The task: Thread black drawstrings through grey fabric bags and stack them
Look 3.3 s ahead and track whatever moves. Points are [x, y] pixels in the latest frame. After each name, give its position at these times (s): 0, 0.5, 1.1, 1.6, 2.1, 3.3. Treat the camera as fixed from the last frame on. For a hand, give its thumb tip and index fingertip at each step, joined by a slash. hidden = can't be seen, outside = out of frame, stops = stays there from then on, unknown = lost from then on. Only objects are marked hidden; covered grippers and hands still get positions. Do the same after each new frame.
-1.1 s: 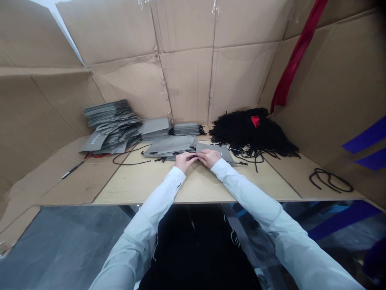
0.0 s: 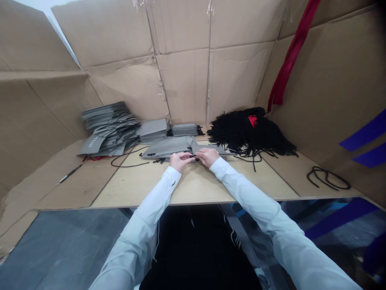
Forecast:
left hand: [194, 159]/[192, 156] [192, 162]/[190, 157] [190, 159]/[186, 166] [187, 156]/[186, 162] [193, 165]/[193, 158] [195, 163]/[192, 156]

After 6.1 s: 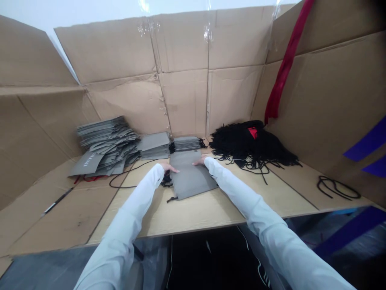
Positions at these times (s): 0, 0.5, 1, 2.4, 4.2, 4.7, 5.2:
stack of grey drawstring bags: hidden [190, 158] [195, 161] [196, 168] [202, 165] stops

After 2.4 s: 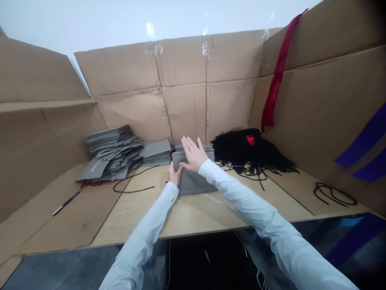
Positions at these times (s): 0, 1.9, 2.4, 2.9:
stack of grey drawstring bags: [195, 173] [201, 170] stops
left hand: [184, 164]/[180, 159] [194, 175]/[179, 157] [193, 173]/[184, 160] [198, 177]/[189, 161]
right hand: [181, 165]/[181, 144] [210, 166]/[211, 156] [209, 169]/[210, 160] [211, 173]/[209, 161]

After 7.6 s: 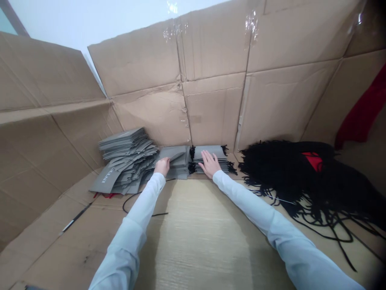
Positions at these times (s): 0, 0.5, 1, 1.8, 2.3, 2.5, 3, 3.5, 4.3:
flat grey bag with white logo: [174, 154] [175, 153] [175, 156] [181, 154] [184, 157] [171, 148] [160, 140] [155, 140] [145, 135]
flat grey bag with white logo: hidden hidden hidden hidden [165, 153] [165, 153] [170, 156] [177, 150] [146, 136]
left hand: [169, 160]/[171, 160] [168, 162]/[167, 161] [163, 164]/[171, 154] [176, 172]/[179, 161] [179, 165]/[185, 162] [165, 154]/[166, 150] [152, 148]/[155, 142] [154, 148]/[159, 142] [137, 146]/[142, 143]
right hand: [200, 163]/[202, 152] [180, 163]/[184, 166] [181, 164]/[183, 166] [198, 150]/[196, 148] [198, 147]/[196, 148] [184, 149]/[183, 150] [183, 161]/[180, 161] [197, 142]/[196, 141] [174, 168]/[172, 165]

